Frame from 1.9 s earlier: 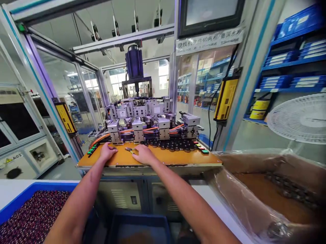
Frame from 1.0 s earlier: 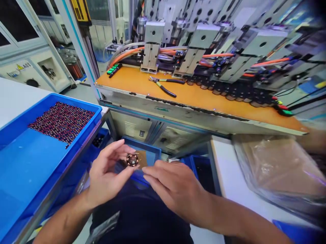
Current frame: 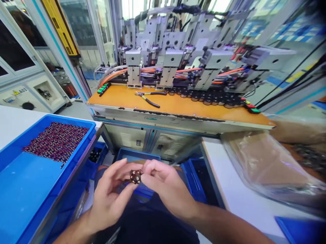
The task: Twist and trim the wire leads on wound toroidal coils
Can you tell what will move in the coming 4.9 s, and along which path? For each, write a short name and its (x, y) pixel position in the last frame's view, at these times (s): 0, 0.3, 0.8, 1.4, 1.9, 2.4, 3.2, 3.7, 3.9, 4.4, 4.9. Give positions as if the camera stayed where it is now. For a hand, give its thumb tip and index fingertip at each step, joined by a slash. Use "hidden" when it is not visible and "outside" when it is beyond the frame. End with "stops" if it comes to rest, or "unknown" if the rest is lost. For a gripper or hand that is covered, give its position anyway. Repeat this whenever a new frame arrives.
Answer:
wound toroidal coil: (136, 176) (134, 176) (141, 183) (147, 195) (144, 191) (144, 194) (145, 200) (145, 198) (144, 198) (145, 194) (148, 191)
left hand: (133, 185)/(126, 160) (135, 183)/(132, 166) (142, 194)/(143, 174) (148, 208)/(152, 189) (145, 204)/(146, 182) (146, 208)/(148, 190) (152, 224)/(151, 195) (148, 219)/(151, 192) (147, 219)/(150, 193) (151, 213)/(150, 187) (145, 198)/(147, 184)
right hand: (139, 174)/(145, 180) (149, 180)/(153, 189) (149, 187)/(160, 192) (155, 197)/(153, 183) (146, 180)/(157, 186) (150, 189)/(152, 199) (152, 197)/(157, 209) (157, 199)/(152, 192) (154, 201)/(151, 198) (156, 194)/(153, 196) (157, 194)/(155, 197)

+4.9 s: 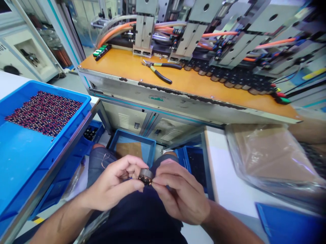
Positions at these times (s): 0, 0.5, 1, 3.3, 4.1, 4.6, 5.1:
wound toroidal coil: (146, 177) (143, 175) (150, 180) (141, 168) (144, 161) (143, 164) (146, 165)
left hand: (141, 183)/(146, 170) (134, 219)/(132, 190) (152, 186)/(150, 178) (135, 196)/(133, 171) (140, 170)/(142, 158) (144, 174)/(136, 160) (145, 176)/(145, 161)
right hand: (157, 181)/(155, 185) (158, 174)/(155, 179) (162, 180)/(157, 185) (154, 170)/(151, 171) (158, 166)/(154, 171) (155, 166)/(155, 172) (159, 164)/(143, 165)

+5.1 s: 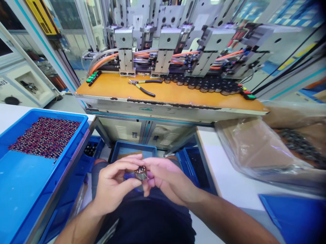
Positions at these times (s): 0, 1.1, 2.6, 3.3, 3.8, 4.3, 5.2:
wound toroidal coil: (141, 173) (144, 175) (134, 176) (112, 166) (123, 162) stops
black and green wire cutters: (144, 86) (144, 86) (144, 86) (142, 92) (166, 181) (149, 193) (149, 191)
left hand: (142, 183)/(139, 169) (147, 184)/(148, 166) (135, 183)/(139, 175) (113, 174)/(114, 167) (123, 171)/(125, 163) (123, 173)/(127, 166) (123, 174)/(126, 166)
right hand: (150, 170)/(140, 173) (149, 182)/(147, 176) (145, 178)/(152, 187) (140, 101)/(146, 95) (164, 194)/(157, 169) (157, 219)/(146, 180) (150, 217)/(133, 187)

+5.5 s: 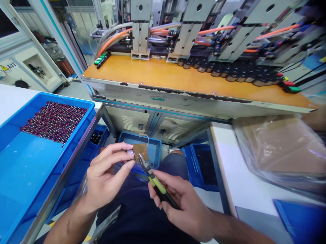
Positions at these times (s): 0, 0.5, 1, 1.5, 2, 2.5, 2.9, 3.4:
wound toroidal coil: (131, 155) (129, 158) (133, 160) (130, 159) (134, 158) (135, 160) stops
black and green wire cutters: (157, 184) (165, 181) (161, 187) (162, 182) (165, 191) (160, 187) stops
left hand: (131, 164)/(135, 157) (126, 166)/(119, 159) (128, 172)/(117, 157) (125, 166)/(130, 155) (127, 165)/(133, 155) (127, 172)/(127, 159) (128, 172)/(126, 157) (128, 173)/(125, 156)
right hand: (157, 208)/(141, 175) (172, 203)/(164, 168) (174, 214)/(161, 175) (176, 210)/(168, 171) (174, 220)/(159, 177) (173, 216)/(157, 177) (168, 212)/(152, 174) (166, 212)/(151, 175)

